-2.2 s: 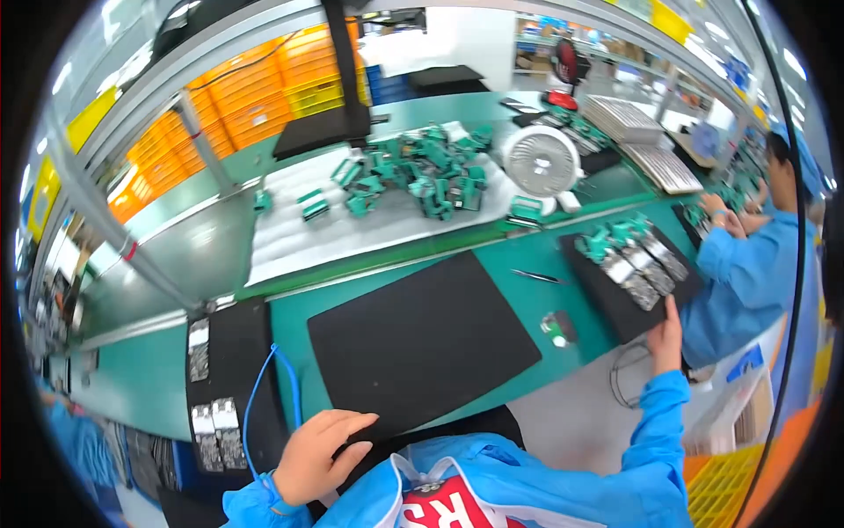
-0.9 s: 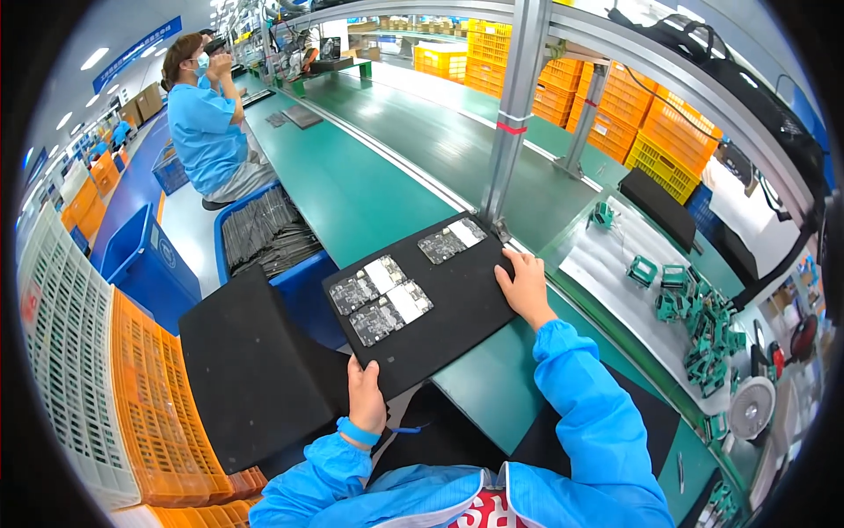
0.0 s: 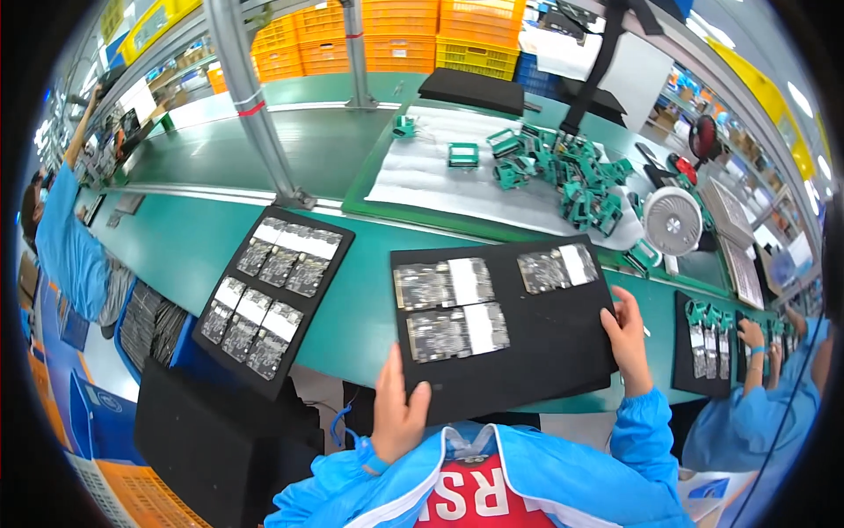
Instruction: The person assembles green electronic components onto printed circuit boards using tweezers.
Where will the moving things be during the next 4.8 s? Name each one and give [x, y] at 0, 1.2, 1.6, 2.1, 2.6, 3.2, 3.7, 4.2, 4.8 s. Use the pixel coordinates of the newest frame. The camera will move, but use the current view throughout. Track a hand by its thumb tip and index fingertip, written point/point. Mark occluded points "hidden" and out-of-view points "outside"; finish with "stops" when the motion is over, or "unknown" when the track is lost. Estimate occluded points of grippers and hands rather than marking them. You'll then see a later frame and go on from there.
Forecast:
black foam tray: [504, 327] [471, 319] stops
circuit board with white label: [557, 268] [526, 333] stops
circuit board with white label: [458, 331] [448, 326] [487, 333] [483, 343] stops
circuit board with white label: [443, 284] [417, 293] [442, 319] [441, 333] stops
metal tweezers: [627, 318] [627, 318] [626, 312] [568, 306] [527, 319] [522, 315] [481, 317] [472, 310] [420, 313]
left hand: [420, 386]/[391, 345] [433, 333]/[415, 299] [486, 376]/[489, 339] [521, 386]/[531, 348] [523, 386]/[529, 348] [524, 384]/[529, 346] [490, 381]/[489, 339] [492, 380]/[490, 339] [464, 378]/[458, 344]
right hand: [599, 316]/[608, 289] [500, 400]/[496, 366] [619, 322]/[625, 307] [577, 321]/[586, 316] [531, 333]/[538, 328] [533, 333]/[535, 325] [493, 326]/[501, 322] [496, 327]/[498, 317] [452, 322]/[458, 315]

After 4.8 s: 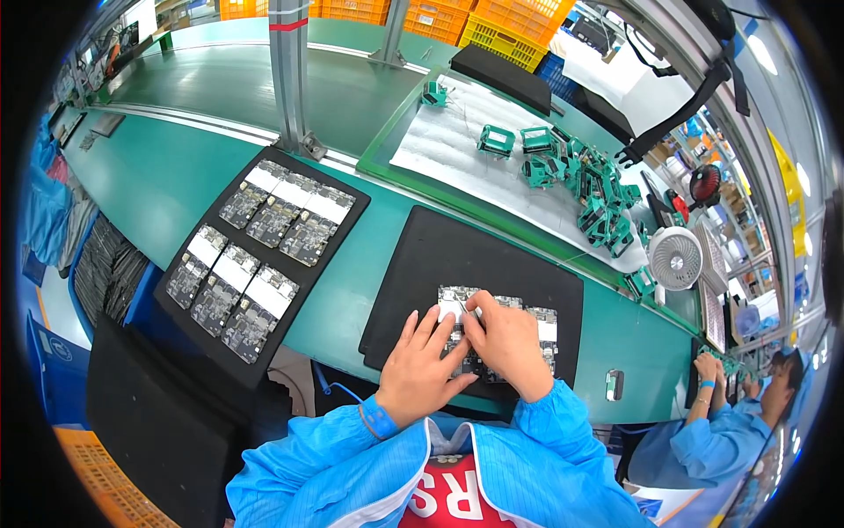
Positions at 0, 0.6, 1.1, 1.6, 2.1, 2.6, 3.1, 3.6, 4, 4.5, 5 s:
metal tweezers: [468, 312] [493, 308] [601, 333] stops
small black and green card tool: [615, 385] [615, 385] hidden hidden hidden hidden hidden hidden [617, 379] [598, 327] [586, 367]
green plastic component: [496, 140] [496, 140] [496, 140] [484, 136] [422, 187] [425, 250] [404, 229] stops
green plastic component: [542, 170] [542, 170] [542, 170] [532, 176] [499, 228] [491, 254] stops
green plastic component: hidden hidden hidden hidden hidden hidden [569, 176] [533, 278] [526, 274] [544, 266] [533, 280]
green plastic component: hidden hidden hidden hidden [566, 163] [552, 166] [565, 204] [541, 188] stops
left hand: [470, 377]/[470, 340] [463, 375]/[464, 339] [467, 244]/[482, 212] [468, 140]/[475, 137] [459, 160]/[446, 171] [463, 230]/[460, 214] [538, 210]/[567, 180] [530, 274]/[531, 246] [520, 292]/[528, 245] [543, 289]/[548, 242] [525, 304]/[539, 261]
right hand: [467, 316]/[473, 309] [486, 314]/[489, 290] [582, 291]/[586, 279] [539, 190]/[534, 174] [488, 248]/[492, 222] [553, 178]/[559, 164] [564, 197]/[574, 203] [583, 280]/[583, 277] [596, 380]/[615, 369] [572, 314]/[561, 310] [550, 366]/[551, 360]

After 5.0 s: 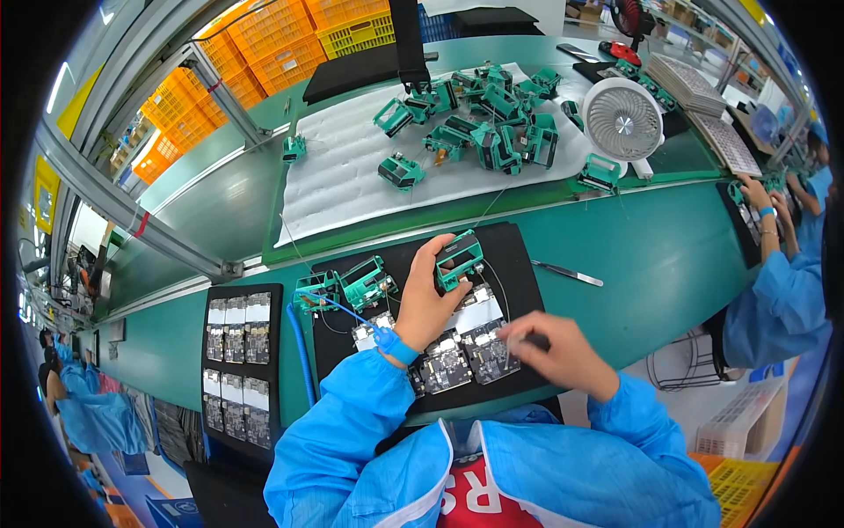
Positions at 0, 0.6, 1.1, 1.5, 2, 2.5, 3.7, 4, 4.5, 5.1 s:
small black and green card tool: [533, 342] [503, 376] [504, 375] [609, 305] [495, 347] [493, 349] [494, 346] [478, 297] [495, 309] [517, 324]
green plastic component: [458, 260] [456, 262] [460, 262] [465, 263] [460, 260] [459, 260] [474, 266] [470, 264] [477, 262] [469, 261]
left hand: [465, 287]/[449, 239] [465, 291]/[448, 238] [467, 292]/[453, 239] [466, 290]/[458, 237] [465, 289]/[449, 233] [468, 288]/[447, 234] [472, 292]/[470, 238] [467, 289]/[461, 232] [471, 291]/[469, 238] [377, 289]/[357, 261]
right hand: [510, 346]/[511, 338] [484, 385]/[488, 372] [487, 380]/[492, 367] [590, 310]/[594, 291] [487, 357]/[483, 340] [485, 358]/[482, 341] [486, 357]/[483, 342] [488, 305]/[486, 295] [495, 300]/[487, 293] [514, 326]/[513, 319]

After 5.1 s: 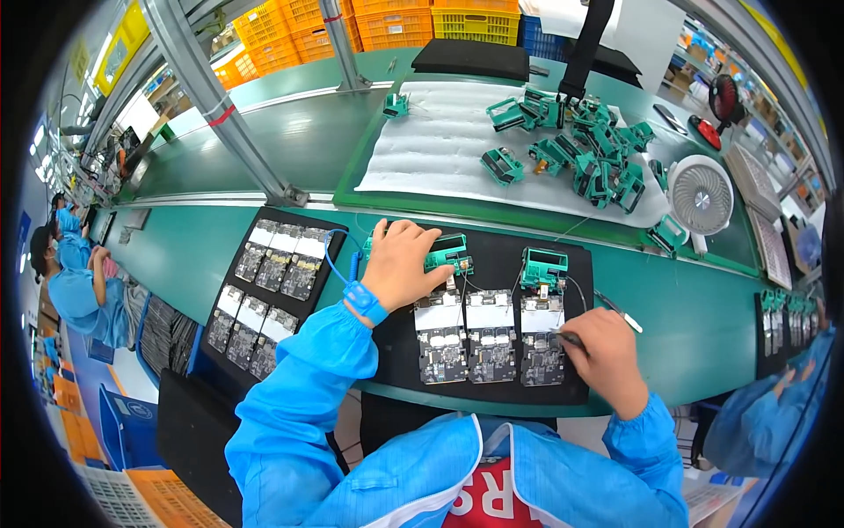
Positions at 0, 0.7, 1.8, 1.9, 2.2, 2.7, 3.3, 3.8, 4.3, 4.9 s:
small black and green card tool: [570, 339] [506, 338] [503, 354] [503, 352] [513, 321] [496, 332] [475, 346] [461, 378] [459, 346] [458, 365]
green plastic component: [374, 244] [374, 244] [374, 244] [374, 244] [374, 244] [374, 244] [374, 244] [391, 252] [426, 271] [424, 279]
green plastic component: [447, 255] [491, 258] [497, 265] [500, 265] [501, 268] [503, 266] [479, 259] stops
left hand: [446, 266]/[434, 233] [489, 280]/[486, 231] [491, 291]/[499, 243] [491, 291]/[503, 243] [489, 291]/[503, 242] [482, 294]/[504, 244] [390, 224]/[385, 195] [392, 273]/[387, 230] [431, 300]/[417, 251] [430, 310]/[418, 258]
right hand: [565, 341]/[569, 333] [508, 346]/[508, 327] [503, 360]/[501, 345] [503, 360]/[501, 344] [508, 330]/[509, 318] [508, 310]/[505, 301] [471, 348]/[472, 336] [455, 388]/[448, 369] [451, 356]/[456, 339] [455, 372]/[452, 358]

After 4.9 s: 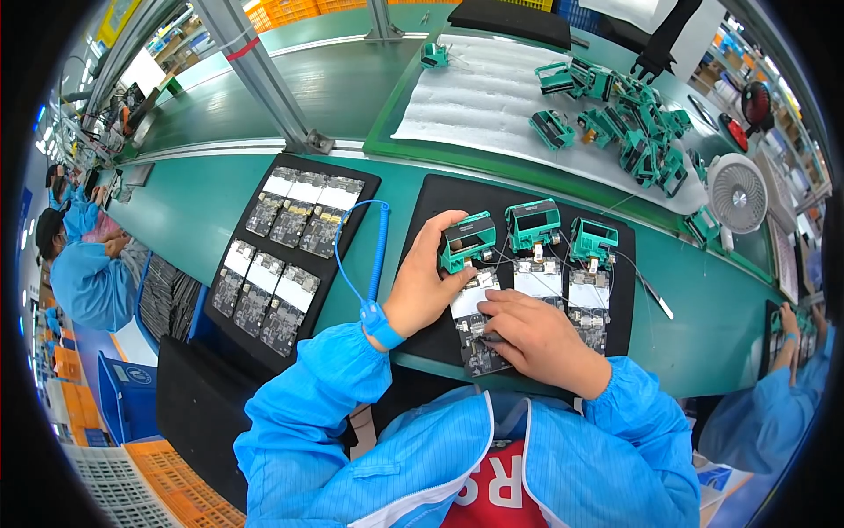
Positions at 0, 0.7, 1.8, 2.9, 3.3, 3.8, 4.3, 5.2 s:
black foam tray: [517, 281] [517, 281] [517, 281] [541, 291] [549, 289] [561, 299] [696, 340] [740, 329]
circuit board with white label: [588, 309] [588, 309] [588, 309] [630, 322] [637, 315] [651, 318] [741, 360] hidden
circuit board with white label: [538, 285] [538, 285] [538, 285] [576, 317] [578, 317] [591, 323] [718, 352] hidden
circuit board with white label: [481, 323] [482, 327] [480, 321] [470, 303] [473, 304] [484, 309] [684, 339] hidden
small black and green card tool: [494, 337] [479, 281] [513, 296] [654, 350] stops
green plastic component: [468, 240] [475, 244] [465, 242] [462, 221] [469, 223] [473, 226] [677, 279] hidden
green plastic component: [533, 224] [533, 224] [533, 224] [546, 226] [548, 223] [555, 226] [718, 297] hidden
green plastic component: [593, 242] [593, 242] [593, 242] [603, 240] [607, 232] [622, 233] [741, 315] hidden
left hand: [471, 275]/[462, 217] [467, 271]/[471, 218] [460, 270]/[460, 216] [425, 256]/[409, 206] [409, 236]/[397, 196] [409, 240]/[404, 198] [424, 343]/[442, 287] [320, 341]/[288, 315]
right hand: [494, 345]/[494, 330] [493, 289]/[487, 276] [516, 303]/[518, 289] [595, 376]/[625, 349] [598, 362]/[600, 327] [576, 363]/[572, 333] [724, 402]/[725, 384] [389, 198]/[384, 184]

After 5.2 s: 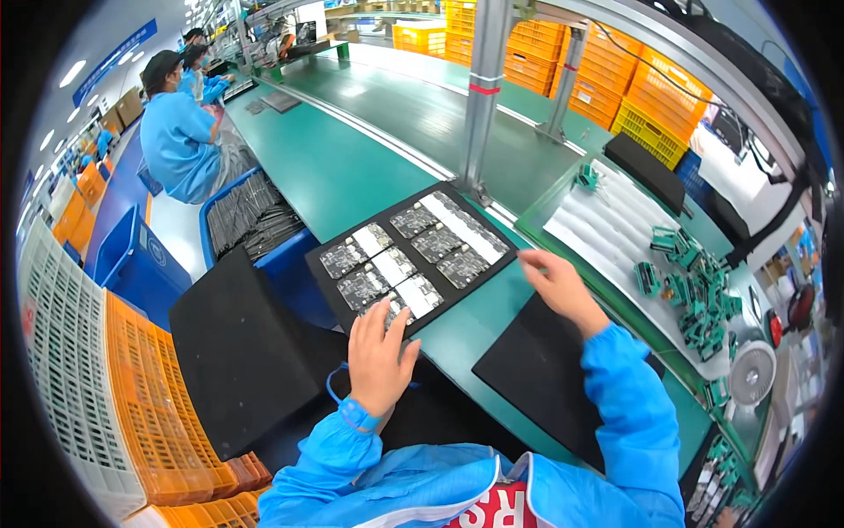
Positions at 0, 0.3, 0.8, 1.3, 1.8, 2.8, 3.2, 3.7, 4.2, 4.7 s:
metal tweezers: [663, 431] [663, 431] [662, 425] [661, 420] [661, 415] [627, 407] [626, 402] [601, 385] [588, 371] [562, 370]
circuit board with white label: [414, 300] [416, 303] [485, 327] [542, 359] [561, 368] stops
circuit board with white label: [444, 236] [448, 241] [567, 324] [596, 384] stops
circuit board with white label: [471, 259] [469, 268] [597, 357] [623, 407] stops
left hand: [412, 345]/[404, 311] [415, 337]/[409, 312] [471, 355]/[471, 315] [530, 364]/[540, 324] [550, 418]/[569, 382] [589, 452]/[612, 421] [591, 448]/[610, 416] [568, 437]/[587, 405] [561, 426]/[576, 393] [541, 420]/[554, 387]
right hand: [525, 271]/[523, 258] [470, 229]/[484, 226] [587, 304]/[587, 303] [648, 412]/[660, 395] [655, 428]/[664, 427] [618, 418]/[625, 408] [618, 411]/[625, 404] [594, 398]/[600, 387] [585, 388]/[592, 378] [558, 381]/[562, 364]

